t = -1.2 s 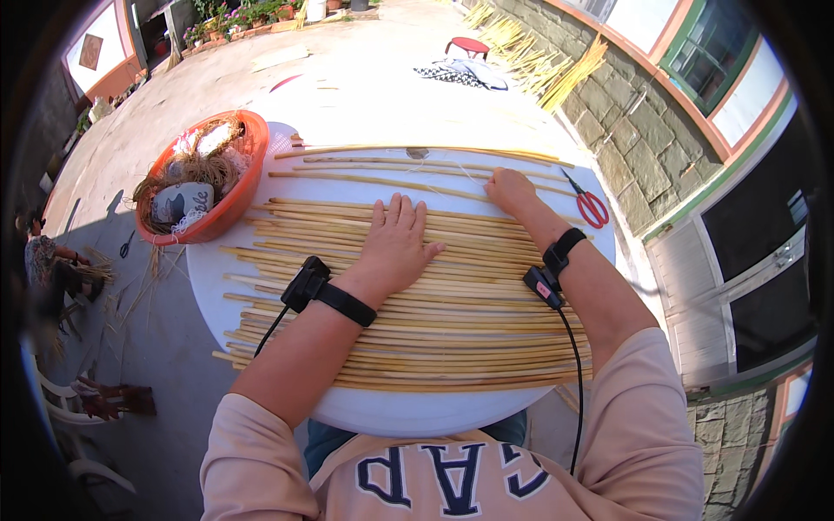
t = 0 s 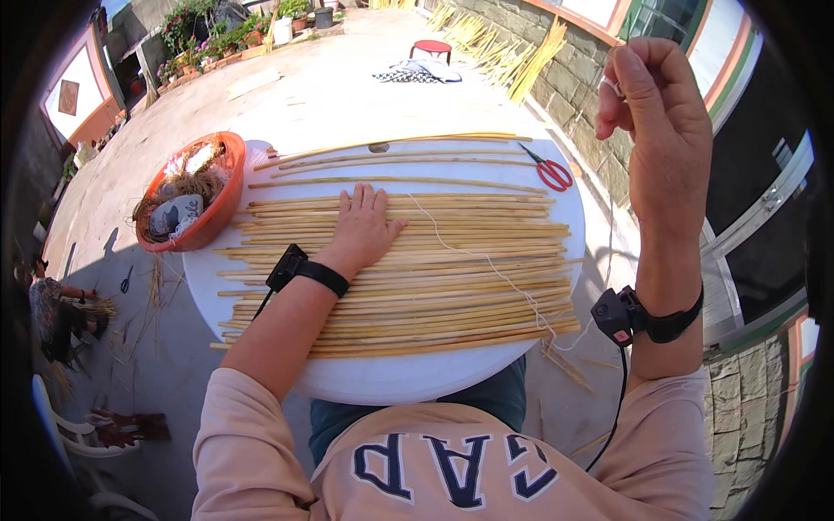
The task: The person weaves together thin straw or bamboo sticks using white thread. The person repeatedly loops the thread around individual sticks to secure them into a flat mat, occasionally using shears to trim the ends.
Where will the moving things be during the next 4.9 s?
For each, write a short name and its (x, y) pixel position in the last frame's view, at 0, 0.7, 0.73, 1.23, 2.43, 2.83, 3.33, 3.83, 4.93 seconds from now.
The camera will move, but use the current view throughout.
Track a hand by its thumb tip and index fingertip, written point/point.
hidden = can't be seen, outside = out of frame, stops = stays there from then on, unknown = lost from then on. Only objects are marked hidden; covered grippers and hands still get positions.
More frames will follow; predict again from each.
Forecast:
white thread: (519, 290) (456, 244) (456, 242) (455, 244) hidden hidden hidden hidden hidden
left hand: (402, 220)/(379, 190) (408, 225)/(387, 191) (408, 225)/(387, 191) (408, 229)/(390, 194) (401, 231)/(382, 196) (375, 216)/(363, 182) (378, 164)/(380, 160) (381, 149)/(380, 145) (390, 144)/(393, 143)
right hand: (637, 73)/(619, 69) (417, 193)/(428, 195) (418, 192)/(428, 195) (418, 193)/(424, 197) (414, 188)/(417, 194) stops

